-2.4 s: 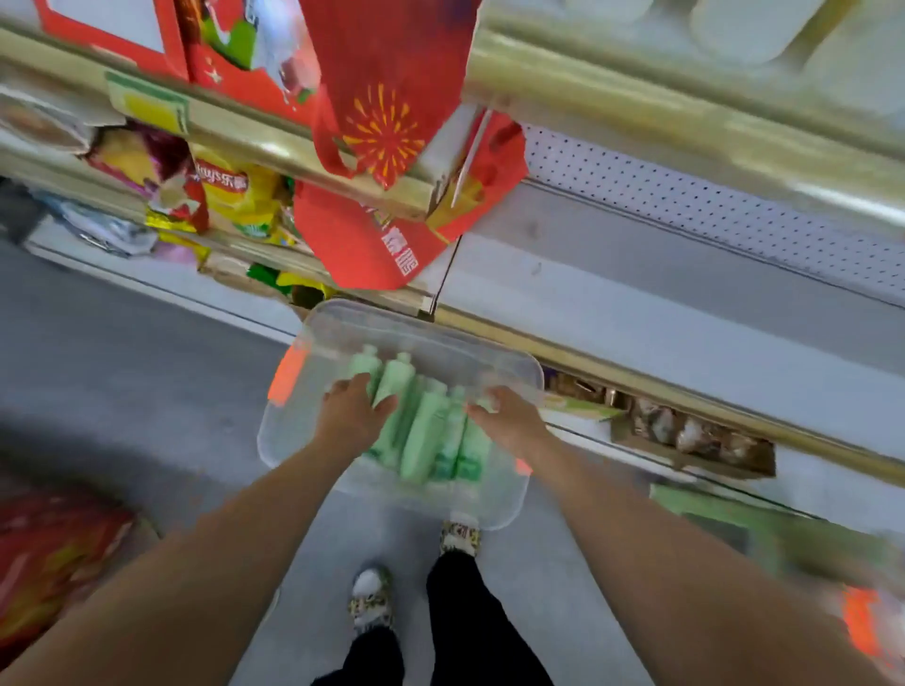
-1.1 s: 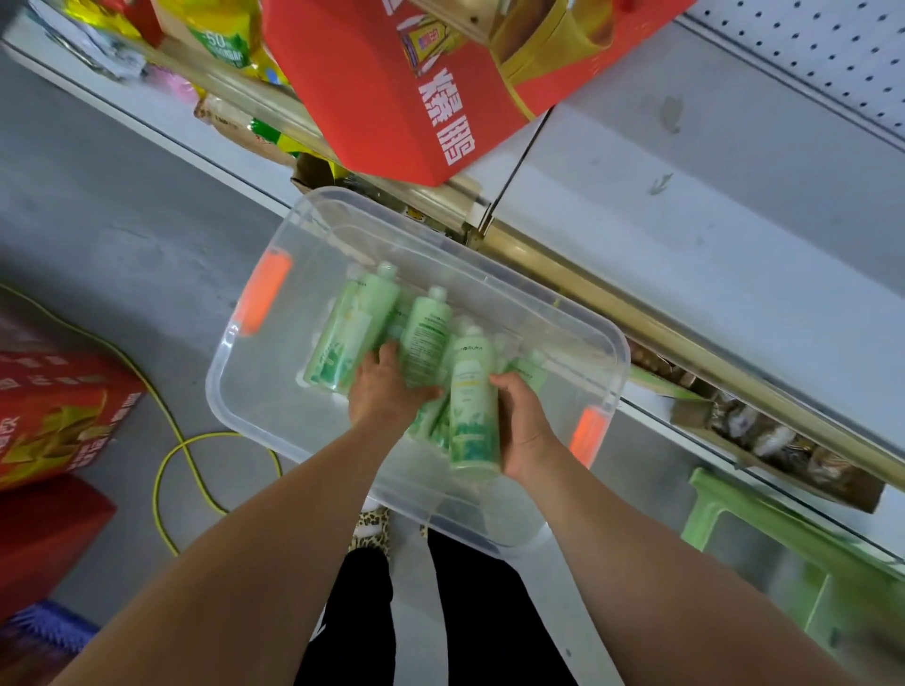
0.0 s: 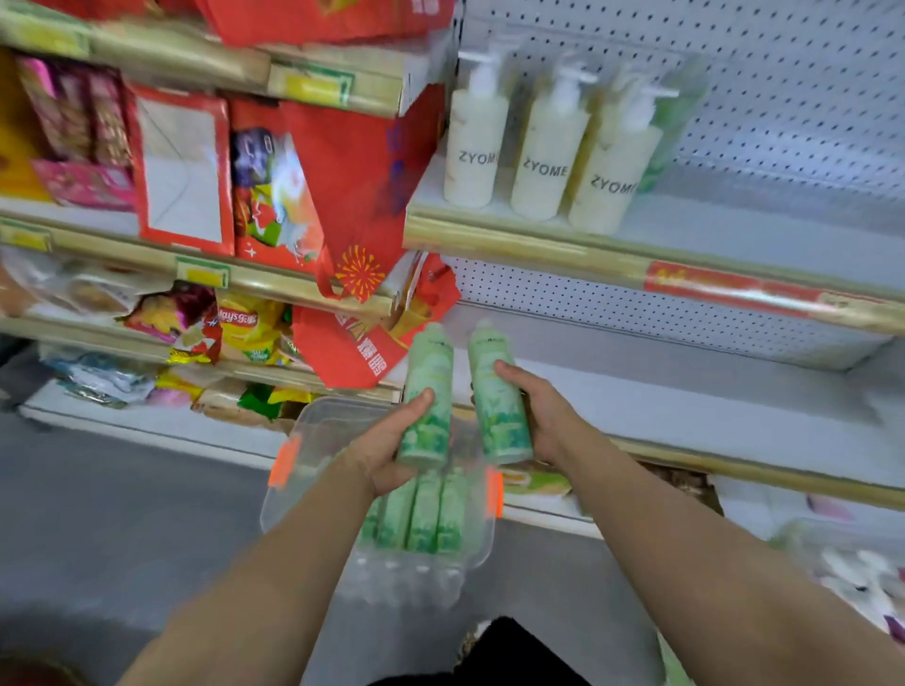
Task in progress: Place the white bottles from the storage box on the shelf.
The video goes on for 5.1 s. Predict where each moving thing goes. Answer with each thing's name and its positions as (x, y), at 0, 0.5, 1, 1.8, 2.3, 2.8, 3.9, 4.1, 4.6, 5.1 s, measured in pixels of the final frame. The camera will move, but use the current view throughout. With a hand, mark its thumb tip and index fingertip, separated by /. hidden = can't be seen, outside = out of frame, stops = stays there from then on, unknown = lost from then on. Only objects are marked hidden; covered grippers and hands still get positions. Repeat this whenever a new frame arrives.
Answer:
green bottle: (498, 393) (695, 264) (758, 154) (687, 138) (722, 148) (723, 141) (715, 144) stops
green bottle: (427, 396) (592, 252) (673, 220) (675, 210) (669, 210) (673, 204) (707, 155) (685, 150) (674, 144) (666, 149)
left hand: (435, 395)/(452, 406) (614, 258)/(602, 260) (702, 230)/(669, 219) (701, 224)/(675, 213) (694, 225)/(671, 214) (696, 221)/(675, 208) (656, 127)/(653, 89) (652, 143)/(647, 90) (650, 149)/(642, 96) (625, 130)/(631, 55)
right hand: (491, 368)/(480, 384) (690, 237)/(642, 253) (744, 147)/(741, 133) (668, 149)/(686, 126) (707, 148)/(726, 130) (713, 142)/(722, 131) (711, 127)/(720, 102) (680, 138)/(697, 105) (667, 132)/(688, 97) (691, 86)/(749, 43)

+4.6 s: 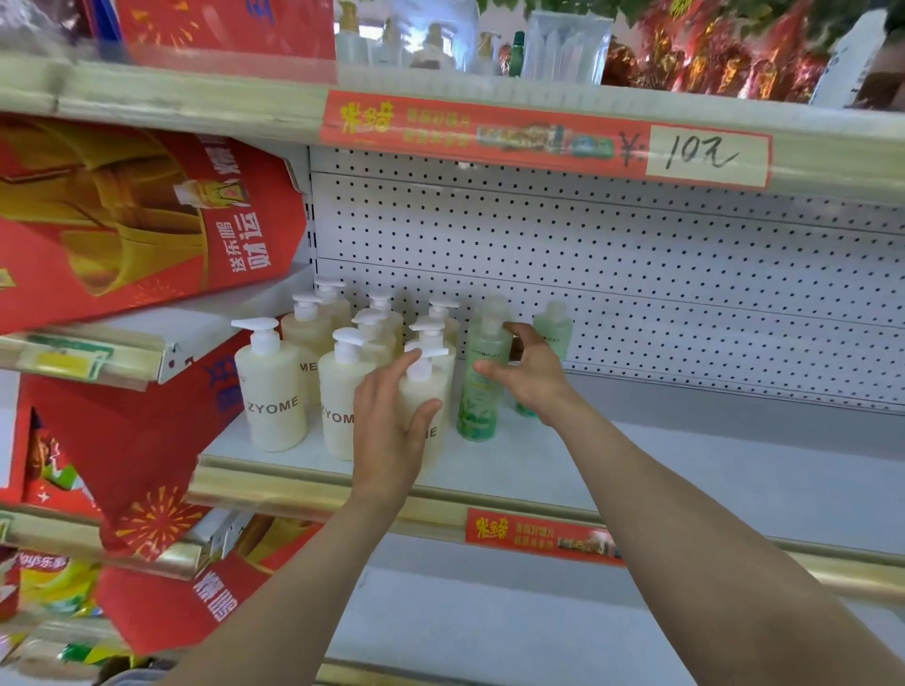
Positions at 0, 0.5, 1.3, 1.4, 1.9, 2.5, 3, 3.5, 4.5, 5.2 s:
green bottle: hidden hidden outside outside outside outside outside outside outside (477, 463)
green bottle: hidden hidden outside outside outside outside outside outside outside (313, 518)
left hand: (436, 397)/(415, 351) (389, 390)/(379, 326) (102, 534)/(84, 459) (104, 572)/(86, 506) outside outside outside outside outside (306, 566)/(313, 494)
right hand: (476, 365)/(498, 329) (468, 337)/(523, 296) (167, 537)/(230, 444) (167, 581)/(228, 495) outside outside outside outside outside (447, 470)/(491, 448)

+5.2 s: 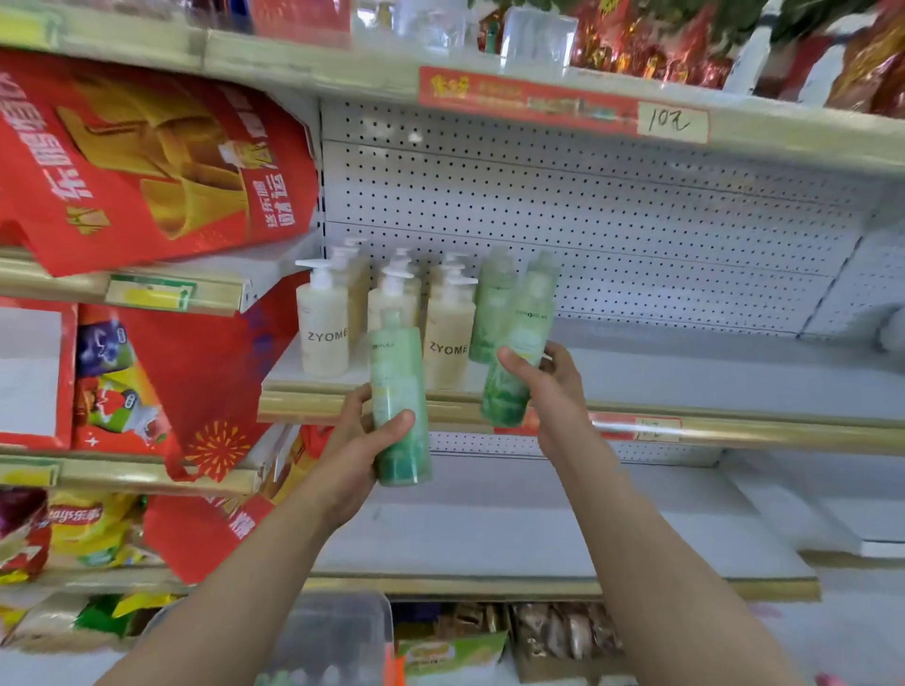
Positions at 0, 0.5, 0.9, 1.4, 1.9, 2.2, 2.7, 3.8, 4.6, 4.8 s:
green bottle: (518, 351) (536, 320) (539, 317) stops
green bottle: (399, 399) (471, 350) (519, 346) (571, 327) (621, 293) (617, 301) (592, 302) (576, 305) stops
left hand: (414, 417)/(392, 386) (490, 370)/(455, 339) (537, 365)/(498, 336) (589, 344)/(547, 314) (598, 279)/(564, 255) (573, 298)/(568, 283) (555, 304)/(566, 287) (507, 275)/(501, 225) (242, 437)/(221, 415) (212, 531)/(192, 510)
right hand: (500, 354)/(523, 344) (526, 330)/(543, 315) (530, 329)/(543, 313) (593, 272)/(580, 286) (611, 272)/(605, 269) (604, 290)/(613, 274) (581, 301)/(589, 276) (567, 257)/(592, 215) (314, 439)/(349, 400) (297, 517)/(330, 487)

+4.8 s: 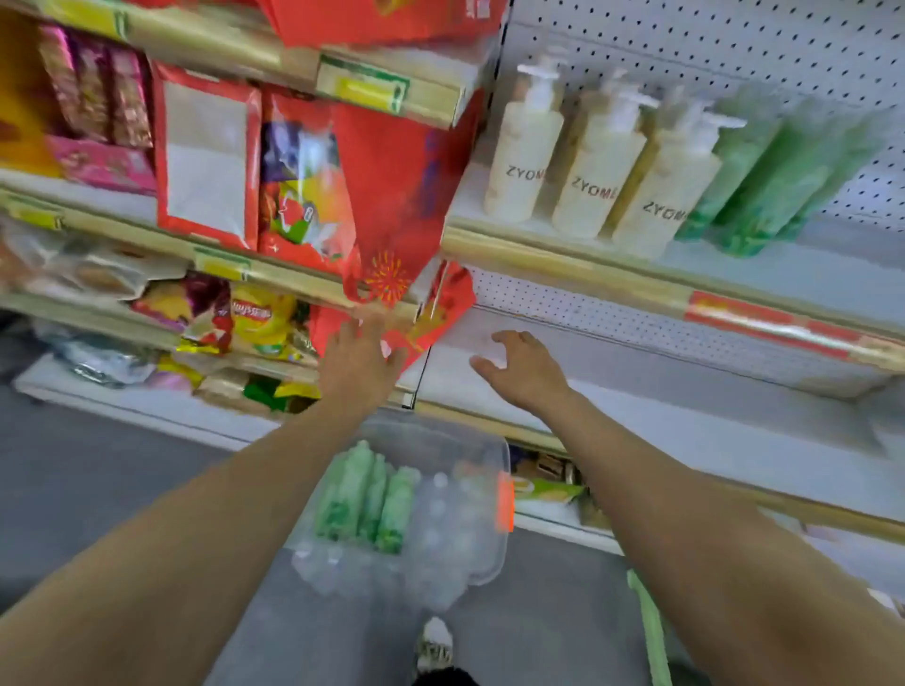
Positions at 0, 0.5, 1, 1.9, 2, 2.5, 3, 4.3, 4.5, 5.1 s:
green bottle: (397, 509) (397, 509) (397, 506) (488, 474) (520, 467) (723, 352) (880, 213) (851, 196) stops
green bottle: (349, 489) (349, 489) (355, 482) (426, 453) (453, 436) (626, 314) (788, 246) (888, 218) (886, 215) (792, 206)
left hand: (399, 351)/(377, 328) (358, 483)/(327, 481) (364, 499)/(334, 492) (426, 429)/(432, 455) (445, 418)/(452, 435) (655, 320)/(635, 312) (828, 264)/(773, 248) outside/(851, 218) outside/(842, 217) (704, 204)/(711, 152)
right hand: (473, 356)/(496, 335) (415, 481)/(430, 482) (384, 508)/(400, 510) (478, 461)/(472, 476) (514, 442)/(500, 459) (728, 329)/(696, 335) (883, 212)/(885, 205) outside/(851, 162) (893, 166)/(852, 169) (773, 181)/(805, 140)

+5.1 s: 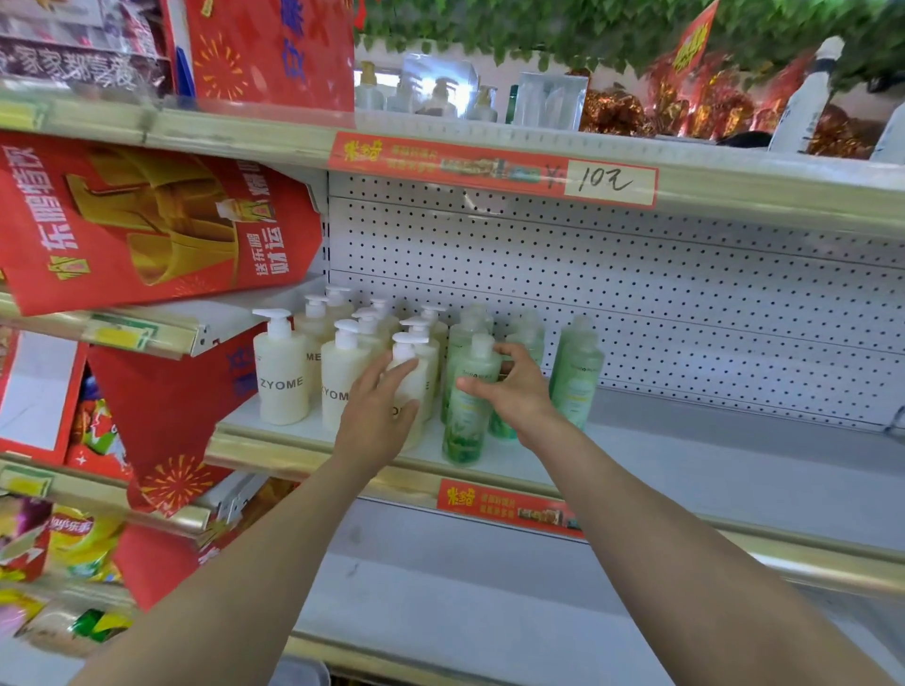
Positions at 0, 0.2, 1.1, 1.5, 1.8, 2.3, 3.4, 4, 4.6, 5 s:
green bottle: hidden hidden outside outside outside outside outside outside (314, 595) (506, 446)
green bottle: hidden hidden outside outside outside outside outside outside (202, 602) (346, 501)
left hand: (412, 402)/(410, 361) (409, 404)/(411, 363) (293, 364)/(289, 318) (112, 398)/(121, 359) (109, 512)/(111, 487) outside outside outside (196, 617)/(251, 604) (352, 513)/(381, 489)
right hand: (455, 381)/(489, 347) (447, 378)/(481, 344) (335, 340)/(380, 295) (180, 417)/(244, 366) (175, 527)/(236, 490) outside outside outside (303, 571)/(337, 569) (491, 439)/(524, 429)

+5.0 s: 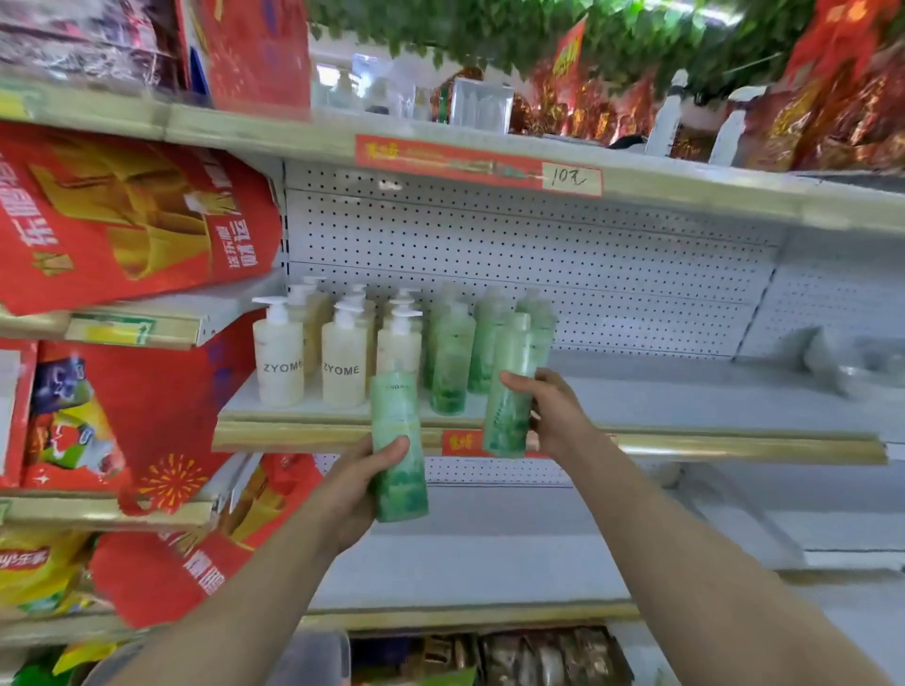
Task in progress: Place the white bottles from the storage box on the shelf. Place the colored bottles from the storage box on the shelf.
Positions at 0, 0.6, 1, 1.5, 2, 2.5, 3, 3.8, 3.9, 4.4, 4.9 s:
green bottle: (511, 385) (505, 362) stops
green bottle: (397, 441) (452, 408) (474, 397) (549, 367) (565, 353) (553, 370) stops
left hand: (412, 445)/(415, 433) (471, 414)/(460, 400) (495, 403)/(482, 393) (568, 365)/(555, 364) (540, 347)/(529, 319) (534, 364)/(530, 326) (537, 366)/(529, 328) (682, 413)/(632, 379) (713, 443)/(656, 407) (809, 548)/(742, 507) outside/(757, 672)
right hand: (499, 380)/(515, 374) (499, 366)/(513, 349) (495, 369)/(511, 355) (562, 329)/(549, 336) (569, 336)/(575, 321) (558, 360)/(561, 339) (556, 361)/(558, 349) (738, 419)/(741, 382) (773, 451)/(774, 411) (856, 548)/(842, 519) (801, 657)/(784, 640)

